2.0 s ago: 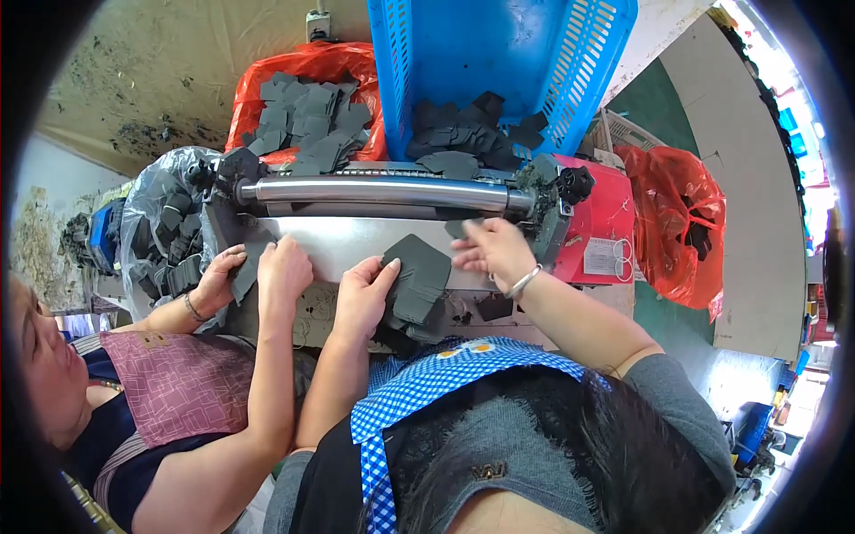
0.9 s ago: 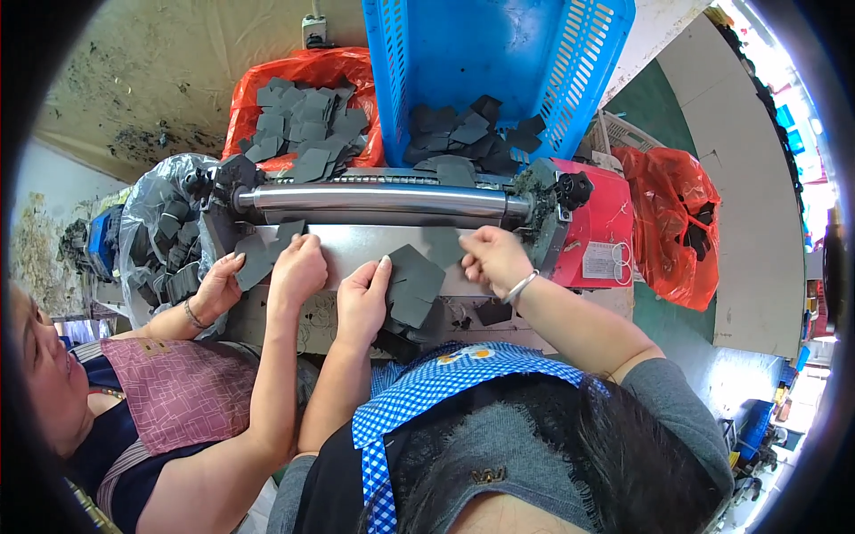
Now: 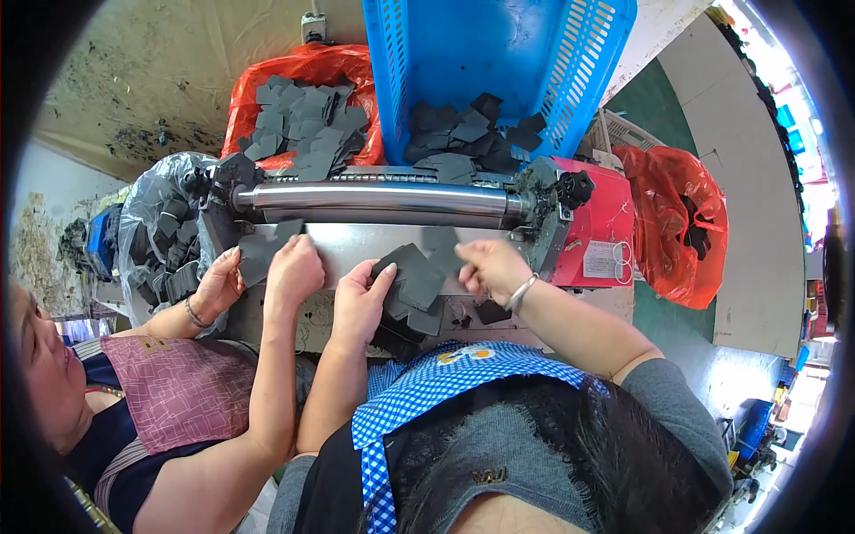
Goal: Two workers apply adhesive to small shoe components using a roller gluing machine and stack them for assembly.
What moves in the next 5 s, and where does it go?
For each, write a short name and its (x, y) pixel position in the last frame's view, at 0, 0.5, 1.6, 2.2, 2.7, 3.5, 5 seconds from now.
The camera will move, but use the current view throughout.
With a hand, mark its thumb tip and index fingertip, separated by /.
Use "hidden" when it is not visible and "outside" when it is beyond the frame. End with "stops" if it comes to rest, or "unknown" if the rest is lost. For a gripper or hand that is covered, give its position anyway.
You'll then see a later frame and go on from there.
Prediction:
dark gray shoe piece: hidden hidden (427, 255) (458, 223) hidden hidden hidden
left hand: (395, 266)/(399, 263) (394, 263)/(392, 280) (397, 267)/(395, 269) (397, 264)/(392, 276) (398, 266)/(395, 281) (383, 263)/(379, 277) (401, 264)/(401, 268)
right hand: (455, 251)/(454, 264) (453, 242)/(453, 255) (454, 253)/(455, 264) (454, 244)/(456, 257) (449, 254)/(449, 266) (458, 248)/(459, 253) (443, 264)/(445, 273)

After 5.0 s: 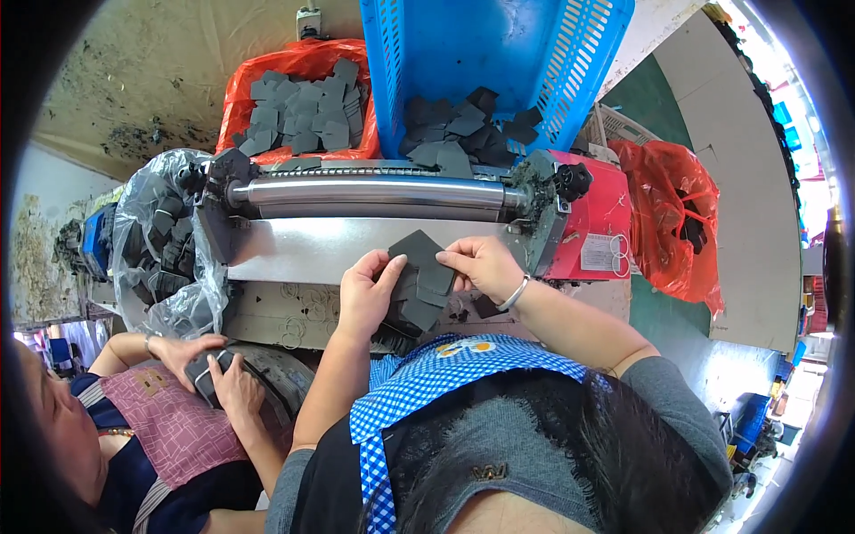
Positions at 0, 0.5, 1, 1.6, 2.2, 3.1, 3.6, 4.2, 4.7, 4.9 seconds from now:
left hand: (399, 258)/(399, 262) (389, 259)/(389, 273) (395, 252)/(393, 258) (400, 259)/(401, 257) (398, 259)/(398, 272) (395, 246)/(389, 247) (387, 258)/(392, 263) (392, 261)/(386, 278) stops
right hand: (441, 258)/(443, 267) (465, 230)/(462, 240) (443, 246)/(445, 255) (438, 254)/(444, 267) (438, 257)/(443, 271) (436, 251)/(438, 257) (451, 249)/(450, 256) (449, 246)/(454, 254) (450, 246)/(449, 256) (457, 240)/(459, 252)

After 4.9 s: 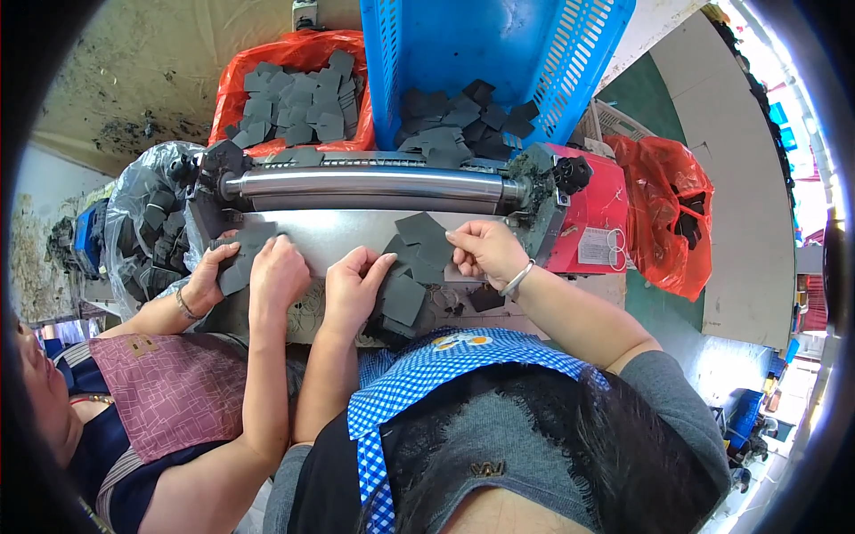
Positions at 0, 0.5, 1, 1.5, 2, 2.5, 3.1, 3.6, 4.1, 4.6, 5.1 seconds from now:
stack of dark gray shoe pieces: (405, 284) (402, 286) (402, 264) (405, 267) (406, 268) (409, 272) (415, 273) (412, 271) (405, 278) hidden hidden
rubber-banded bundle of dark pieces: (390, 331) (390, 331) (390, 331) (390, 331) (390, 331) (390, 331) (390, 331) (390, 331) (390, 331) (390, 331) (362, 335)
dark gray shoe piece: (423, 234) (449, 216) hidden hidden hidden hidden hidden hidden hidden hidden hidden
dark gray shoe piece: hidden hidden (431, 235) (446, 217) hidden hidden hidden hidden hidden hidden hidden
left hand: (392, 257)/(383, 269) (385, 243)/(376, 254) (383, 251)/(380, 238) (389, 251)/(388, 246) (394, 257)/(394, 249) (403, 261)/(400, 253) (401, 253)/(402, 259) (401, 257)/(398, 256) (399, 262)/(393, 254) (361, 318)/(339, 299) (376, 329)/(374, 316)
right hand: (453, 232)/(455, 244) (448, 232)/(447, 240) (451, 235)/(451, 241) (451, 225)/(449, 233) (460, 213)/(453, 235) (432, 252)/(438, 259) (461, 212)/(462, 225) (436, 243)/(443, 251) (442, 248)/(449, 255) (462, 208)/(463, 221) (433, 313)/(428, 285)

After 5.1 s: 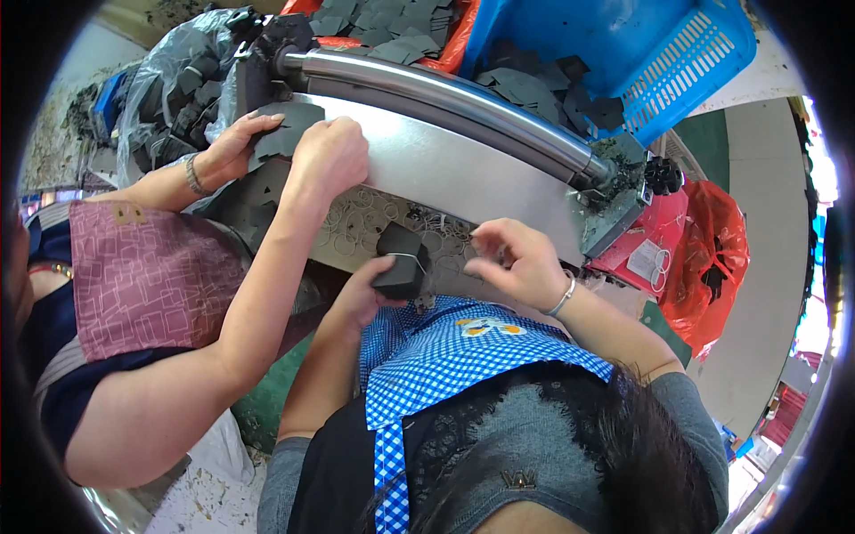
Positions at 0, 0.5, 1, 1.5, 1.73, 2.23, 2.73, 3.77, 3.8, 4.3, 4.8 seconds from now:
rubber-banded bundle of dark pieces: (402, 262) (413, 300) (411, 316) (431, 311) (434, 314) (402, 286) hidden hidden hidden hidden hidden
stack of dark gray shoe pieces: hidden hidden hidden hidden hidden (499, 190) (470, 241) (461, 233) (460, 233) (451, 225) (465, 234)
left hand: (398, 263)/(396, 249) (359, 267)/(382, 258) (397, 271)/(401, 258) (417, 271)/(408, 253) (422, 288)/(428, 268) (388, 269)/(399, 265) (450, 262)/(437, 204) (462, 222)/(462, 199) (460, 221)/(461, 199) (435, 201)/(443, 208) (445, 201)/(447, 217)
right hand: (478, 264)/(482, 232) (447, 314)/(426, 252) (453, 317)/(437, 272) (457, 320)/(444, 272) (466, 327)/(453, 275) (506, 193)/(538, 167) (479, 244)/(494, 221) (497, 225)/(500, 221) (495, 227)/(498, 224) (520, 180)/(515, 185) (505, 196)/(501, 207)

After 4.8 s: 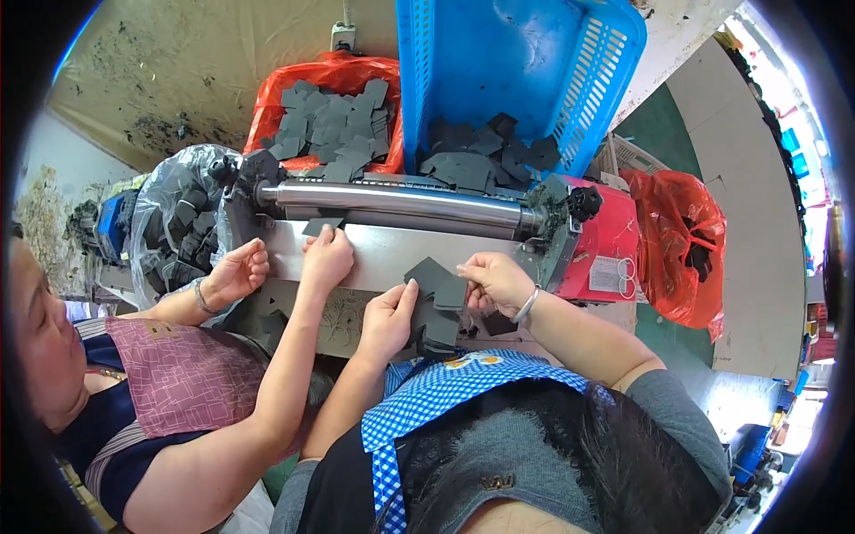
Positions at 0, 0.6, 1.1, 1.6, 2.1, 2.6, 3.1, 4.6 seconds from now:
stack of dark gray shoe pieces: (437, 307) (427, 304) (421, 313) (425, 304) (420, 302) (424, 301) (424, 301) (434, 309)
dark gray shoe piece: hidden (431, 263) (463, 242) hidden hidden hidden hidden hidden
left hand: (413, 285)/(420, 296) (403, 277)/(415, 282) (400, 274)/(406, 283) (414, 285)/(418, 277) (406, 279)/(411, 294) (408, 280)/(416, 289) (407, 282)/(409, 298) (412, 286)/(417, 277)
right hand: (461, 267)/(462, 277) (458, 266)/(456, 279) (465, 250)/(466, 261) (450, 285)/(456, 284) (471, 258)/(472, 268) (458, 272)/(456, 281) (462, 257)/(462, 268) (458, 278)/(461, 281)

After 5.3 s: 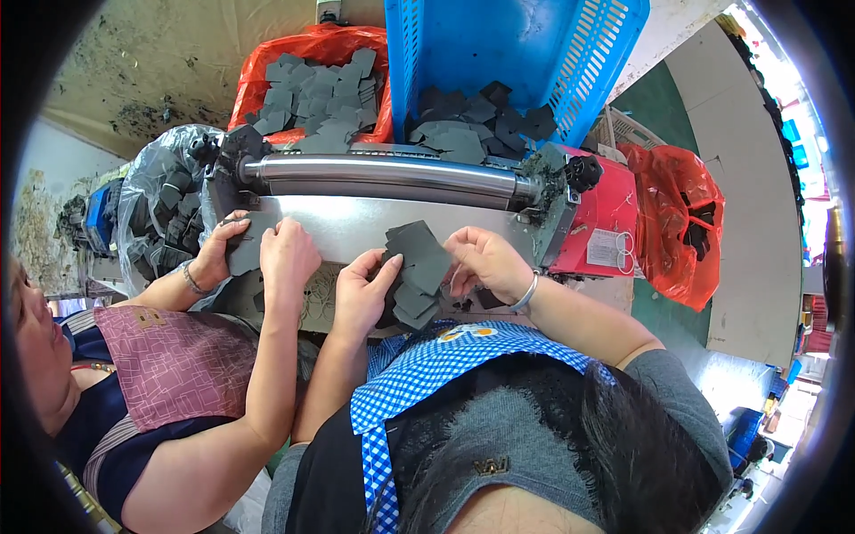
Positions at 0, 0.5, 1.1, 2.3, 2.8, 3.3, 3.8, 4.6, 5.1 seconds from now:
stack of dark gray shoe pieces: (417, 274) (418, 279) (420, 287) (418, 284) (420, 284) (426, 289) (421, 282) stops
right hand: (451, 242)/(451, 252) (449, 244)/(447, 251) (450, 238)/(451, 249) (464, 219)/(462, 229) (466, 214)/(464, 226) (436, 274)/(444, 267) (447, 249)/(446, 256) (441, 257)/(446, 264) (455, 230)/(454, 240)

